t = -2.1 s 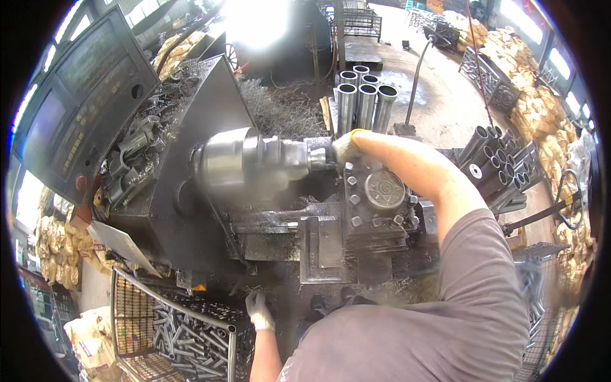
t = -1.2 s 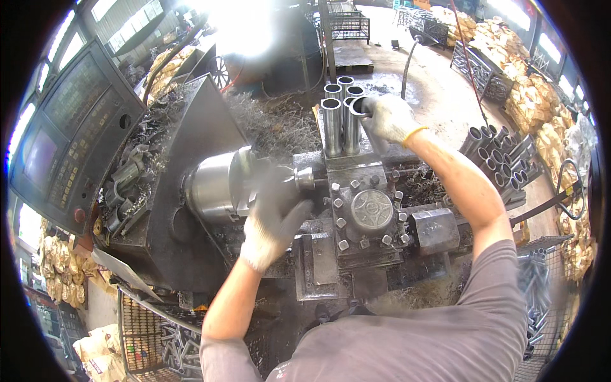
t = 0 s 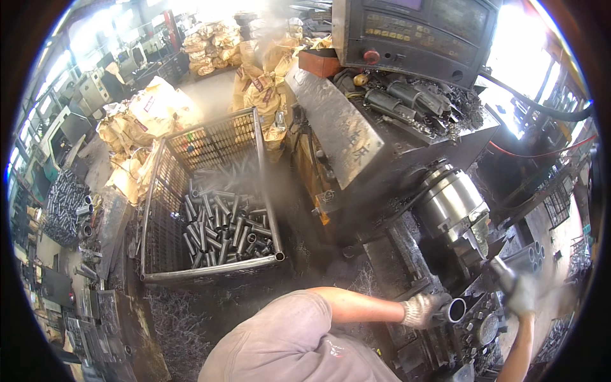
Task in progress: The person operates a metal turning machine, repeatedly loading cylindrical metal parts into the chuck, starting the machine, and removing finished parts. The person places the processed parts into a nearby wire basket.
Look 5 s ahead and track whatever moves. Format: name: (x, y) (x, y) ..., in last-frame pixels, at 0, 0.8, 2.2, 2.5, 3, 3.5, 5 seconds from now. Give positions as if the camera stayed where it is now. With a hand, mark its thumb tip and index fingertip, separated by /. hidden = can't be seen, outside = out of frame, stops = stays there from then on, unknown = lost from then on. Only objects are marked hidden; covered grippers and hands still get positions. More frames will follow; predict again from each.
steel tube: (504, 274) (390, 308) (435, 365) stops
steel tube: (449, 312) (438, 308) (396, 292) (390, 289) (484, 274) (479, 273) (481, 269)
split metal clamping sleeve: (511, 282) (385, 315) (404, 316) (421, 310) (487, 291) (479, 278) hidden
left hand: (439, 322)/(450, 301) (393, 303)/(393, 305) (420, 277)/(419, 279) (408, 262)/(413, 272) (424, 265)/(435, 258) (325, 265)/(328, 264) (360, 143)/(367, 124)
right hand: (508, 294)/(519, 280) (366, 330)/(380, 323) (395, 324)/(406, 319) (421, 313)/(424, 303) (474, 294)/(499, 262) (477, 295)/(485, 283) (504, 342)/(513, 333)

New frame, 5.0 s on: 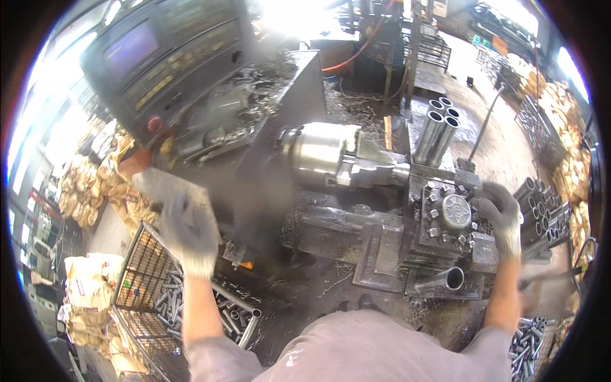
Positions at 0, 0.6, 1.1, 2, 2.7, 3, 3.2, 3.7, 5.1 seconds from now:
steel tube: (441, 281) (441, 281) (419, 284) hidden hidden hidden hidden hidden hidden
left hand: (192, 206)/(181, 191) (257, 234)/(261, 223) (314, 364)/(309, 360) outside outside unknown
right hand: (483, 201)/(483, 185) (475, 291)/(480, 277) (405, 293)/(412, 281) outside unknown

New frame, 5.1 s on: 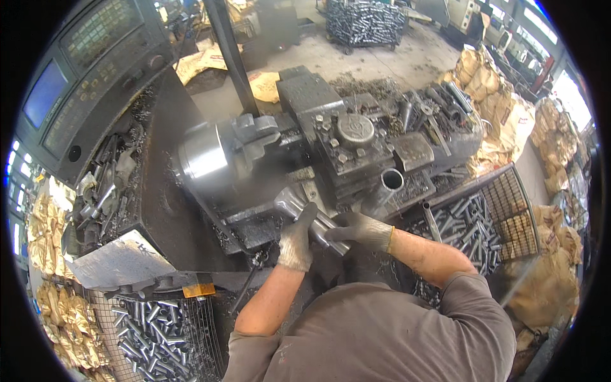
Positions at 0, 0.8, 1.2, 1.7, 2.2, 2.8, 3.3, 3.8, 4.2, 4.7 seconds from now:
steel tube: (384, 191) (384, 191) (304, 243) (299, 202) (294, 116) (280, 130) (276, 127) (283, 124) (283, 124) hidden
split metal clamping sleeve: (317, 226) (313, 226) (324, 215) (297, 198) (299, 115) hidden hidden hidden hidden hidden
left hand: (312, 205)/(313, 205) (286, 218)/(301, 215) (285, 217)/(303, 220) (266, 196)/(287, 183) (266, 225)/(264, 223) (238, 290)/(239, 290) (198, 307)/(206, 307) (193, 291)/(175, 290) (135, 109)/(116, 88) (296, 311)/(290, 312)
right hand: (326, 240)/(326, 227) (410, 214)/(420, 190) (326, 227)/(326, 207) (296, 222)/(301, 208) (314, 112)/(306, 102) (296, 144)/(294, 132) (286, 141)/(279, 132) (342, 198)/(326, 188) (362, 225)/(351, 212) (326, 277)/(315, 272)

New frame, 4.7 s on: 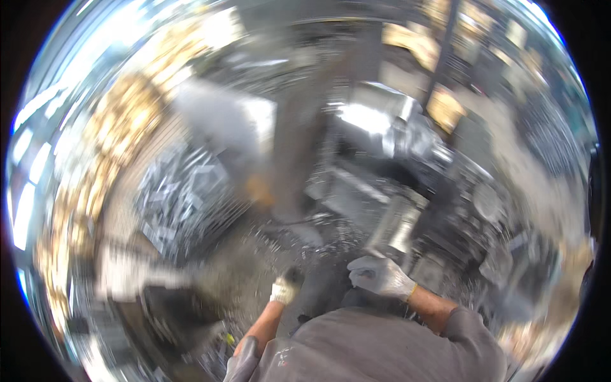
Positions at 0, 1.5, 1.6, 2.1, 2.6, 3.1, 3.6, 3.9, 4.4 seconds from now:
left hand: (301, 275)/(297, 270) outside outside outside outside unknown
right hand: (355, 278)/(352, 267) outside outside outside outside unknown

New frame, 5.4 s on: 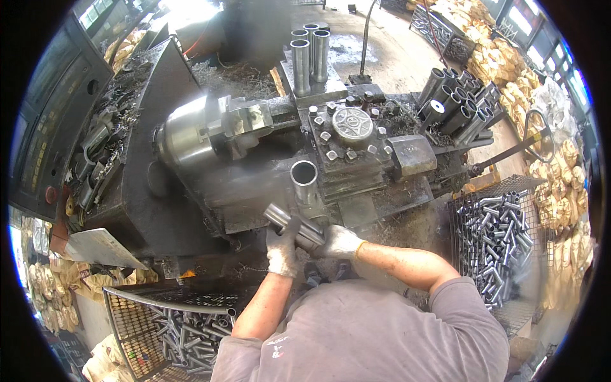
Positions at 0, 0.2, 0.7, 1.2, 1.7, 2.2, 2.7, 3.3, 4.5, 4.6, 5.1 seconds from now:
steel tube: (294, 226) (319, 232) (376, 197) (374, 195) (374, 195) (374, 195) (374, 195) (374, 195) (374, 195) (374, 195) (368, 196)
steel tube: (305, 185) (305, 185) (296, 180) (253, 212) (278, 190) (300, 96) (275, 117) (276, 113) (287, 111) stops
split metal clamping sleeve: (304, 234) (291, 247) (307, 222) (294, 216) (278, 196) (308, 90) (276, 112) hidden hidden hidden hidden
steel lathe chuck: (200, 134) (200, 134) (200, 134) (200, 134) (200, 134) (215, 122) (201, 135) stops
left hand: (294, 217)/(287, 212) (263, 229)/(282, 222) (316, 183)/(293, 162) (211, 199)/(245, 190) (230, 196)/(261, 176) (221, 132)/(208, 95) (255, 224)/(241, 210) (177, 288)/(187, 291) (153, 220)/(142, 209) (242, 249)/(240, 244) (309, 324)/(304, 324)
right hand: (313, 255)/(325, 244) (332, 263)/(323, 241) (357, 214)/(364, 200) (303, 230)/(305, 216) (269, 223)/(282, 198) (335, 89)/(316, 73) (287, 130)/(277, 114) (283, 128)/(282, 117) (438, 203)/(438, 191) (421, 206)/(420, 194) (359, 212)/(358, 188)

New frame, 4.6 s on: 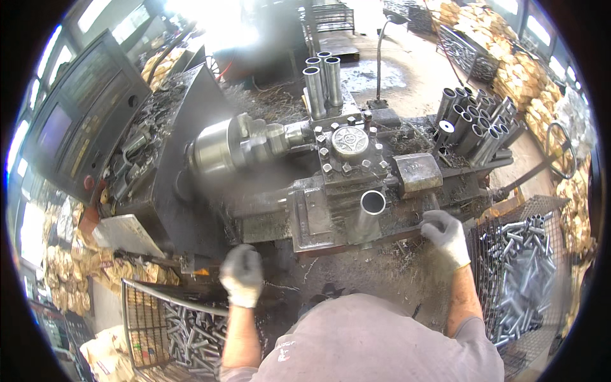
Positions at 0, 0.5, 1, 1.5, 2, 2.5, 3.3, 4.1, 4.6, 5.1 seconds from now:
steel tube: (368, 214) (370, 214) (287, 378) outside outside hidden hidden hidden hidden hidden
left hand: (251, 253)/(250, 248) (311, 339)/(307, 339) outside outside outside outside unknown
right hand: (425, 227)/(425, 216) (363, 231)/(365, 208) (292, 377)/(289, 367) outside outside unknown

